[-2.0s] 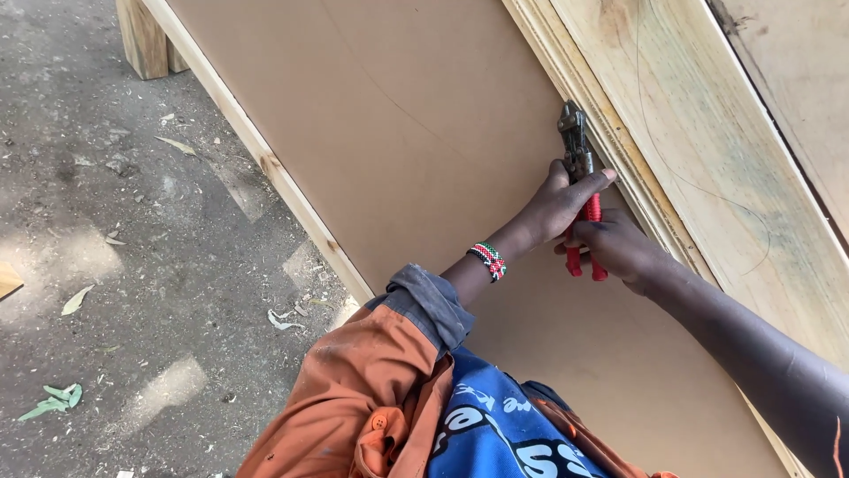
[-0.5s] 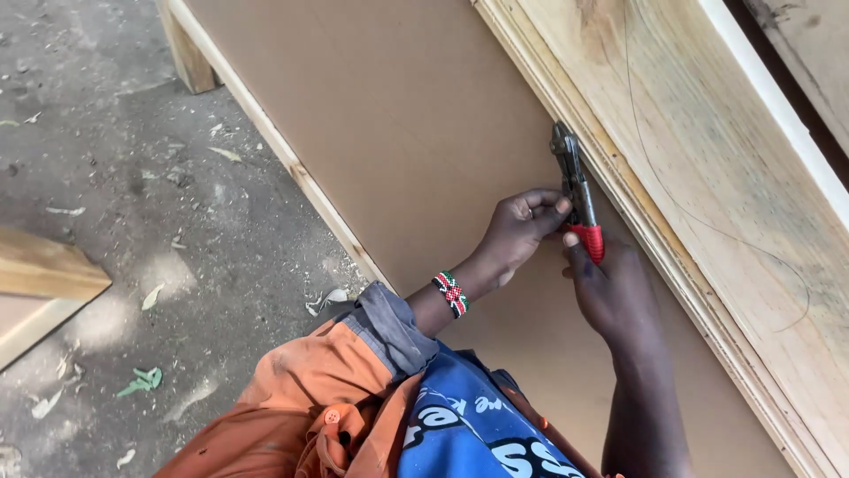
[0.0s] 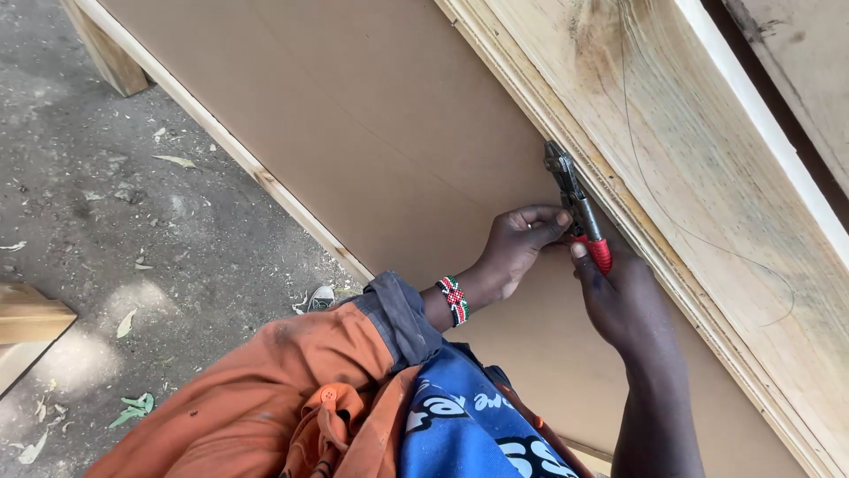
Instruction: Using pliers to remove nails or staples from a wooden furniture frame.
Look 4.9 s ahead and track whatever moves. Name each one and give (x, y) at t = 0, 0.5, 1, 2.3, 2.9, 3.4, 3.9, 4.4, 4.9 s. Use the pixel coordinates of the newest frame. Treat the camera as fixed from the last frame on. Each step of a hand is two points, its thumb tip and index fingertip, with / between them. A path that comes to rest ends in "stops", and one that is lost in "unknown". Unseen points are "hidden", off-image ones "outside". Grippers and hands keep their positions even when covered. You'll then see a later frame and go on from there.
red-handled cutting pliers: (578, 208) (579, 207) (578, 208) (547, 225) (509, 253) (452, 211) (456, 178) (474, 125) (466, 108)
left hand: (570, 212)/(572, 212) (570, 215)/(571, 219) (569, 210)/(568, 214) (582, 249)/(551, 245) (537, 273)/(508, 262) (470, 229)/(453, 221) (489, 209)/(468, 191) (500, 148)/(480, 138) (488, 121)/(471, 123)
right hand: (576, 244)/(572, 263) (573, 239)/(571, 269) (564, 237)/(561, 272) (552, 266)/(551, 294) (496, 287)/(495, 317) (454, 258)/(440, 281) (463, 228)/(447, 229) (480, 192)/(459, 200) (475, 168)/(458, 187)

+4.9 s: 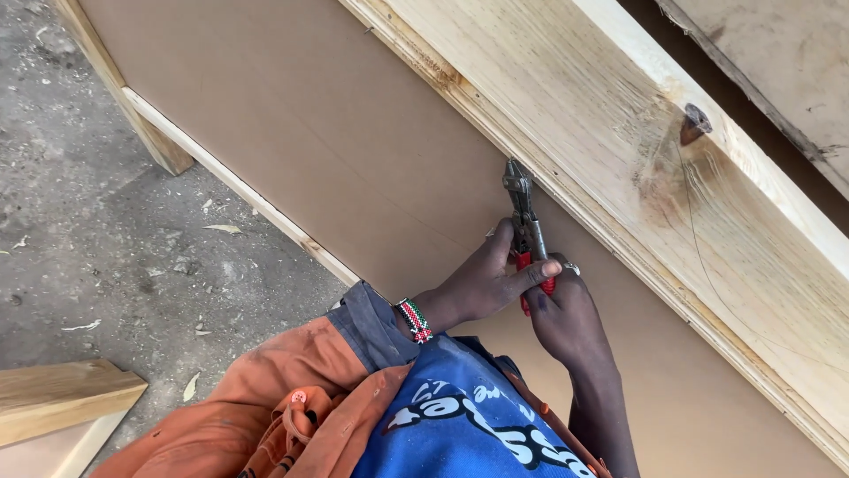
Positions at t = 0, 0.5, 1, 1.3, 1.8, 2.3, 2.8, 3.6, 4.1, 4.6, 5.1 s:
red-handled cutting pliers: (529, 232) (528, 226) (532, 226) (535, 223) (539, 222) (544, 223) (544, 223) (541, 227) (542, 230) (480, 230) (433, 175)
left hand: (562, 266)/(535, 245) (558, 257)/(523, 230) (558, 257)/(523, 241) (561, 251)/(532, 245) (561, 242)/(529, 240) (562, 233)/(540, 237) (562, 239)/(537, 235) (559, 239)/(529, 246) (561, 251)/(532, 252) (495, 243)/(472, 235) (451, 184)/(438, 181)
right hand: (541, 283)/(525, 297) (542, 275)/(526, 297) (547, 282)/(548, 309) (550, 271)/(549, 293) (556, 269)/(552, 294) (550, 266)/(546, 298) (546, 277)/(550, 305) (548, 281)/(555, 297) (555, 285)/(558, 297) (476, 275)/(485, 304) (436, 229)/(435, 250)

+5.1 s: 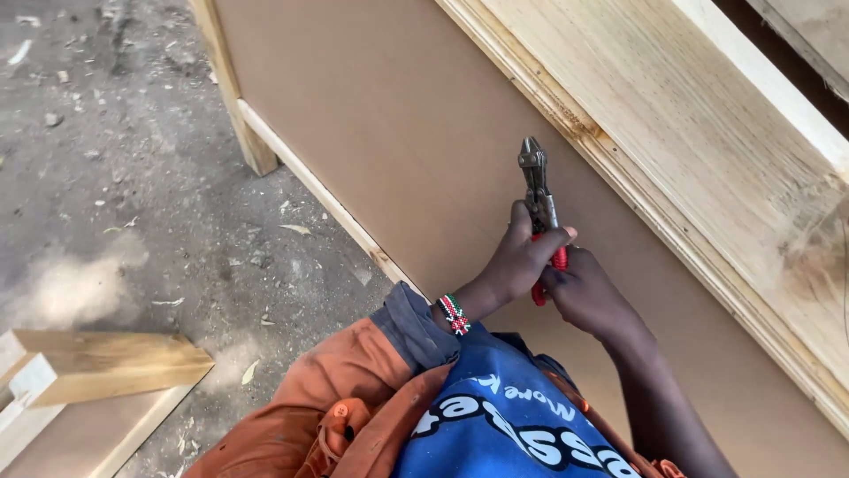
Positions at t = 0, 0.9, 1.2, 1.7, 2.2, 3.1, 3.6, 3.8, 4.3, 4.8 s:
red-handled cutting pliers: (544, 214) (523, 156) (524, 157) (531, 158) (536, 160) (528, 159) (469, 159) (445, 110) (434, 58) (427, 49)
left hand: (564, 225)/(545, 220) (545, 163)/(524, 167) (536, 146)/(520, 166) (530, 152)/(518, 172) (534, 156)/(521, 170) (539, 185)/(518, 168) (479, 177)/(468, 164) (460, 127)/(447, 114) (448, 68)/(439, 63) (434, 56)/(433, 55)
right hand: (542, 266)/(536, 285) (522, 209)/(511, 234) (529, 216)/(517, 242) (535, 221)/(532, 243) (531, 215)/(522, 233) (492, 202)/(489, 226) (473, 212)/(472, 239) (451, 170)/(453, 199) (442, 119)/(448, 143) (436, 112)/(444, 137)

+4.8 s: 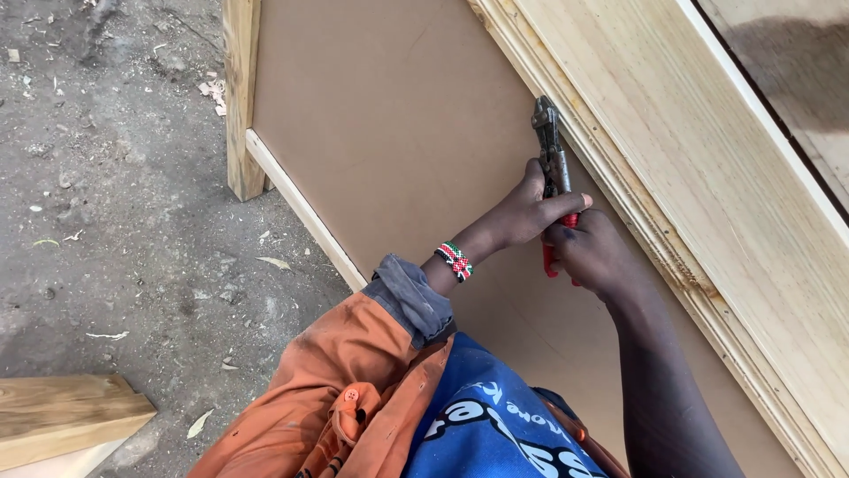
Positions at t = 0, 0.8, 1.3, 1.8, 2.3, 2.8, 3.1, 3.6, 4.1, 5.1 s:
red-handled cutting pliers: (556, 179) (554, 165) (558, 165) (557, 168) (554, 174) (517, 205) (462, 245) (467, 250) (466, 231) (466, 52)
left hand: (591, 205)/(562, 187) (596, 170)/(560, 184) (585, 169)/(558, 186) (585, 177)/(554, 181) (595, 181)/(559, 182) (553, 209)/(510, 205) (490, 240)/(461, 238) (490, 246)/(467, 247) (490, 230)/(470, 228) (481, 31)/(477, 67)
right hand: (547, 233)/(545, 253) (554, 221)/(548, 262) (556, 224)/(547, 254) (546, 234)/(542, 251) (541, 237)/(542, 253) (497, 251)/(499, 266) (450, 275)/(444, 297) (460, 277)/(456, 298) (464, 268)/(459, 279) (453, 94)/(457, 130)

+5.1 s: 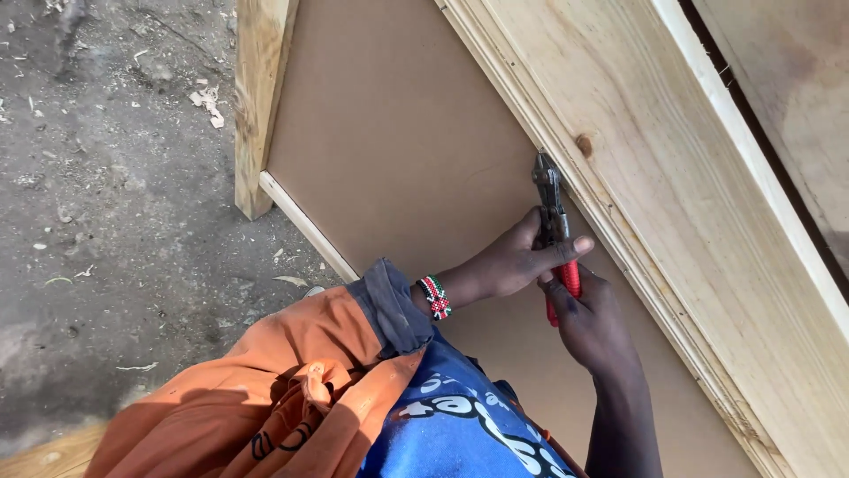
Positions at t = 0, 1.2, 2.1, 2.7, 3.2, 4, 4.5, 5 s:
red-handled cutting pliers: (556, 232) (555, 224) (560, 225) (555, 224) (557, 222) (483, 246) (440, 255) (449, 167)
left hand: (585, 243)/(563, 238) (580, 227)/(546, 224) (572, 229)/(545, 236) (571, 242)/(553, 256) (574, 239)/(551, 251) (503, 255)/(471, 260) (436, 260)/(434, 266) (447, 169)/(459, 161)
right hand: (541, 271)/(546, 310) (544, 260)/(542, 297) (559, 276)/(558, 299) (547, 274)/(547, 304) (545, 279)/(551, 297) (460, 286)/(456, 312) (435, 301)/(426, 306) (444, 220)/(431, 224)

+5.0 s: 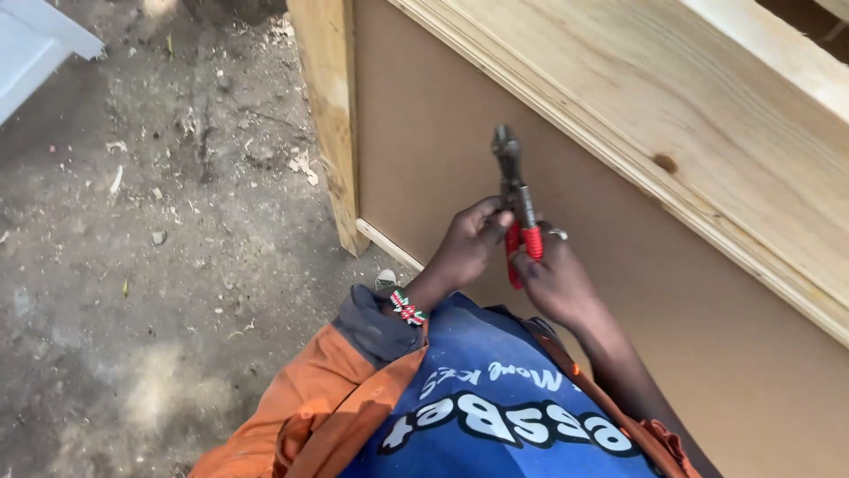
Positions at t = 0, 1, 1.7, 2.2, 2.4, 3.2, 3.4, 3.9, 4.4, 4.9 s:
red-handled cutting pliers: (519, 206) (515, 139) (525, 137) (526, 136) (524, 136) (518, 140) (519, 143) (524, 143) (476, 151) (455, 107)
left hand: (517, 209)/(528, 198) (510, 147)/(522, 156) (521, 153)/(532, 160) (518, 151)/(533, 157) (518, 151)/(533, 157) (507, 147)/(519, 180) (518, 145)/(517, 173) (527, 151)/(519, 179) (481, 158)/(491, 172) (459, 111)/(469, 124)
right hand: (524, 259)/(513, 262) (525, 204)/(523, 214) (517, 171)/(518, 201) (518, 174)/(537, 206) (521, 173)/(552, 207) (535, 198)/(541, 221) (540, 202)/(553, 224) (523, 196)/(529, 218) (498, 205)/(500, 201) (479, 171)/(482, 169)

